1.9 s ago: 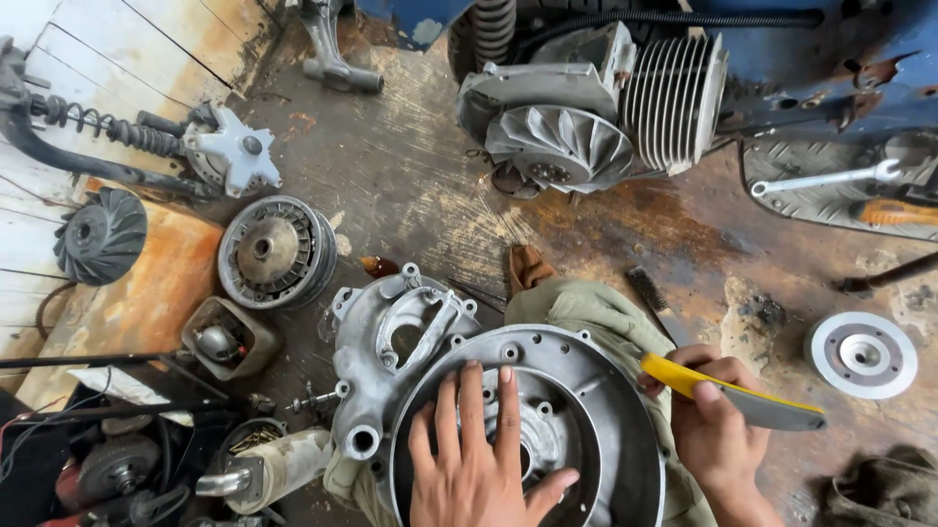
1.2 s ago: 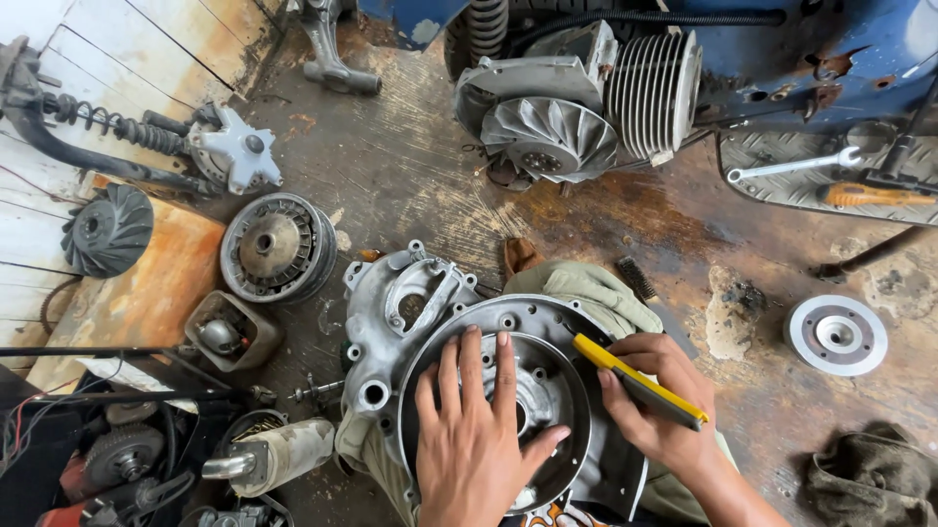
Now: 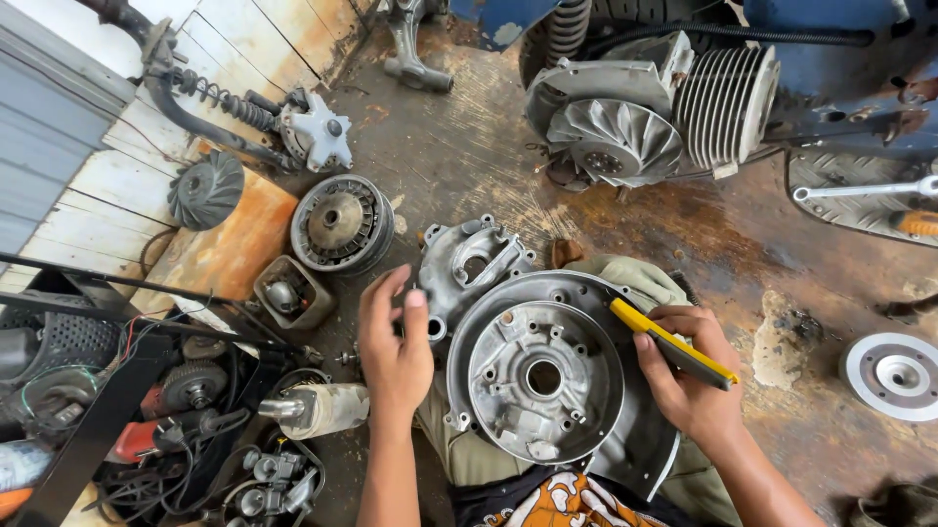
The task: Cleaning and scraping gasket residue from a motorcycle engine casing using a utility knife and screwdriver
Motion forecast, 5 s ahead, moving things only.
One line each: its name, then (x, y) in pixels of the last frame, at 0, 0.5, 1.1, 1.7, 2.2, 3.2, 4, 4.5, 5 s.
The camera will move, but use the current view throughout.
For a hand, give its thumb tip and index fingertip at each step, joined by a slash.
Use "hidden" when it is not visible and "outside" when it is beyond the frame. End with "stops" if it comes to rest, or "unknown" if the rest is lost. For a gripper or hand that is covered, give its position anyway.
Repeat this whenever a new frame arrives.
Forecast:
silver aluminum engine casing: (533, 351) (535, 350) (535, 345) (539, 341) (539, 335) (534, 360) (553, 362) stops
yellow and gray utility knife: (671, 344) (668, 345) (685, 341) (685, 340) (675, 287) (634, 238) (658, 259) (656, 251) (676, 278)
left hand: (421, 298)/(407, 271) (469, 302)/(449, 262) (486, 274)/(472, 224) (531, 232)/(481, 221) (499, 311)/(448, 239) (495, 326)/(485, 266) (520, 328)/(510, 252) (559, 310)/(530, 237) (565, 316)/(536, 236)
right hand: (643, 342)/(659, 328) (639, 343)/(656, 329) (654, 341)/(666, 334) (654, 340)/(664, 330) (643, 285)/(642, 290) (603, 252)/(606, 240) (615, 271)/(620, 250) (620, 268)/(623, 253) (658, 268)/(642, 259)

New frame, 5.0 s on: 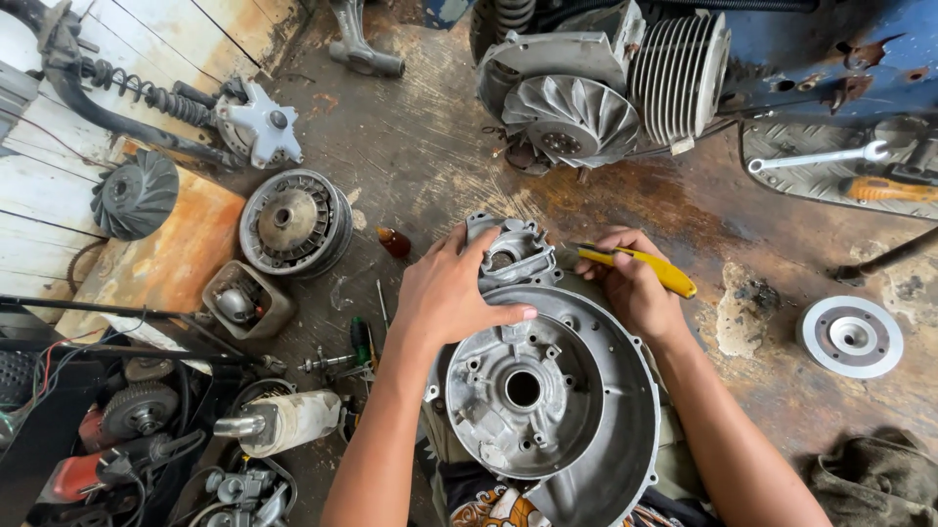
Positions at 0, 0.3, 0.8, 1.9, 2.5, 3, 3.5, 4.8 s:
yellow and gray utility knife: (638, 263) (648, 268) (604, 257) (593, 270) (591, 266) (596, 265) (594, 265) (603, 264)
left hand: (528, 312)/(494, 229) (529, 312)/(496, 228) (529, 310)/(495, 228) (528, 311)/(493, 228) (528, 310)/(492, 227) (526, 289)/(489, 220) (540, 275)/(510, 213) (529, 276)/(507, 218)
right hand: (619, 255)/(603, 246) (606, 288)/(615, 237) (615, 290)/(602, 272) (568, 277)/(584, 270) (571, 269)/(584, 267) (580, 272)/(587, 257) (579, 273)/(596, 268) (576, 268)/(595, 260)

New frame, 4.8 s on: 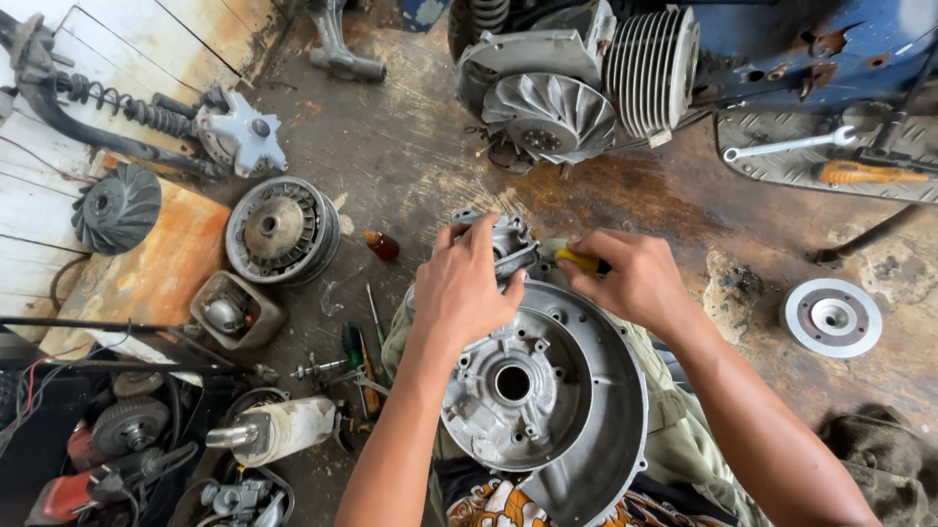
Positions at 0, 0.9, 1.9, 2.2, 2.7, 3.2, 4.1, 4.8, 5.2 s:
yellow and gray utility knife: (586, 262) (603, 243) (588, 264) (570, 269) (548, 274) (547, 273) (542, 272) (552, 260) (552, 261)
left hand: (513, 277)/(490, 220) (520, 272)/(499, 224) (498, 234)/(501, 229) (488, 244)/(496, 229) (477, 226)/(480, 231) (472, 222)/(470, 242) (471, 223)/(463, 250) stops
right hand: (560, 267)/(578, 258) (578, 248)/(594, 237) (567, 267)/(567, 254) (557, 281)/(558, 263) (553, 285)/(551, 281) (552, 279)/(548, 274) (546, 277)/(546, 276) (543, 264)/(546, 268) (541, 269)/(551, 277)

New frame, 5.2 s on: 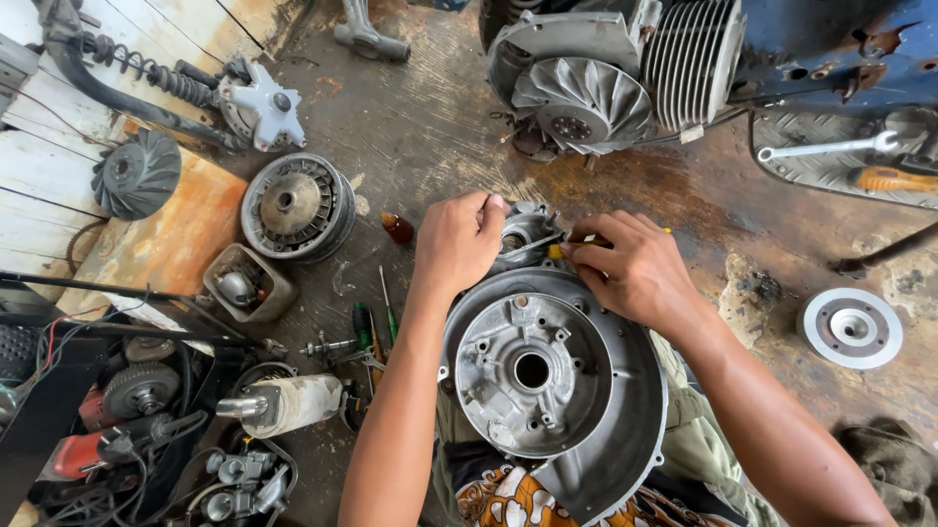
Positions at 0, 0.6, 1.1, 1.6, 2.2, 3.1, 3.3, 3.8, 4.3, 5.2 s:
silver aluminum engine casing: (533, 340) (534, 340) (535, 341) (535, 339) (537, 341) (529, 343) (530, 348) (530, 368) (530, 364) (525, 356)
yellow and gray utility knife: (580, 246) (574, 250) (596, 244) (605, 243) (633, 240) (600, 257) (609, 258) (627, 245) (620, 244) (612, 243)
left hand: (502, 202)/(492, 232) (503, 204)/(494, 233) (503, 204)/(492, 233) (517, 213)/(512, 216) (546, 213)/(525, 229) (476, 250)/(490, 227) (462, 257)/(477, 220) (498, 256)/(498, 200) (515, 237)/(499, 194) (488, 257)/(480, 190)
right hand: (569, 253)/(578, 263) (572, 257)/(579, 263) (593, 251)/(601, 248) (595, 248)/(594, 241) (623, 243)/(616, 232) (590, 260)/(583, 241) (600, 263)/(594, 243) (628, 251)/(621, 236) (620, 248)/(614, 234) (614, 248)/(607, 233)

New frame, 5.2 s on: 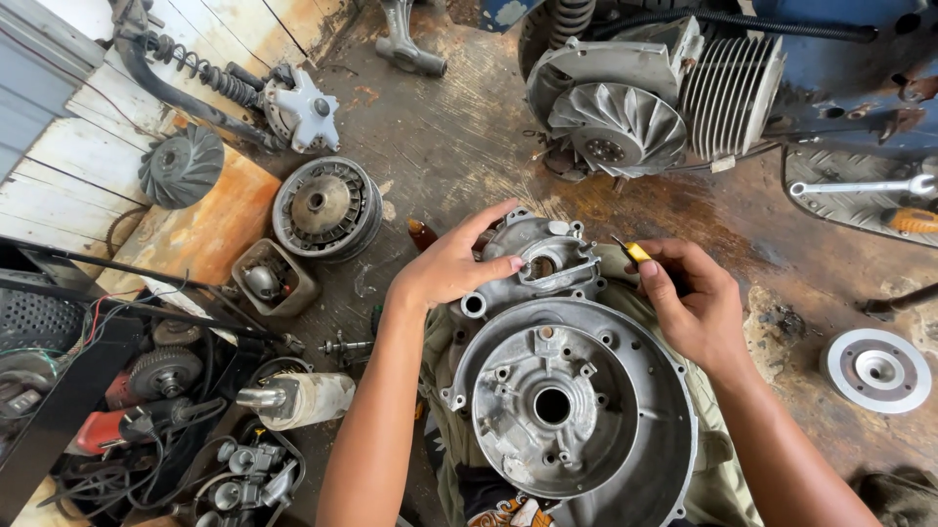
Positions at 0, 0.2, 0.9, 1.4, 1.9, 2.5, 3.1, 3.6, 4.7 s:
silver aluminum engine casing: (553, 366) (554, 365) (554, 367) (553, 364) (552, 362) (554, 367) (554, 358) (553, 360) (561, 248)
yellow and gray utility knife: (646, 262) (646, 263) (643, 273) (637, 274) (656, 271) (715, 277) (651, 282) (641, 310) (678, 248)
left hand: (524, 267)/(519, 202) (522, 271)/(519, 203) (527, 286)/(515, 202) (530, 283)/(512, 206) (550, 311)/(530, 204) (517, 217)/(495, 234) (508, 303)/(517, 270) (503, 323)/(458, 266) (505, 281)/(473, 247)
right hand: (648, 267)/(641, 252) (648, 267)/(642, 253) (635, 278)/(634, 263) (627, 280)/(627, 261) (647, 278)/(650, 260) (730, 263)/(722, 249) (647, 286)/(642, 274) (622, 328)/(626, 290) (637, 240)/(661, 230)

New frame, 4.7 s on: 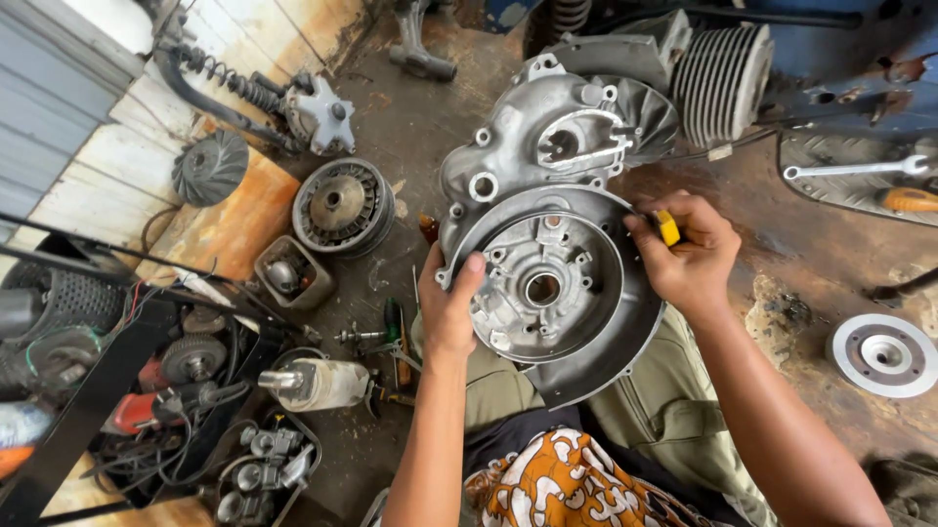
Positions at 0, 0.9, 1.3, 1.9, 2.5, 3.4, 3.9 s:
yellow and gray utility knife: (664, 225) (585, 320) (571, 325) (554, 324) (558, 300) (552, 281) (559, 280)
left hand: (496, 258)/(468, 230) (493, 275)/(477, 231) (489, 286)/(480, 240) (491, 287)/(482, 239) (486, 288)/(482, 240) (490, 288)/(488, 238) (493, 286)/(487, 236)
right hand: (625, 220)/(648, 209) (576, 333)/(570, 307) (572, 338)/(562, 313) (551, 331)/(532, 312) (556, 316)/(568, 279) (515, 301)/(510, 287) (522, 301)/(516, 290)

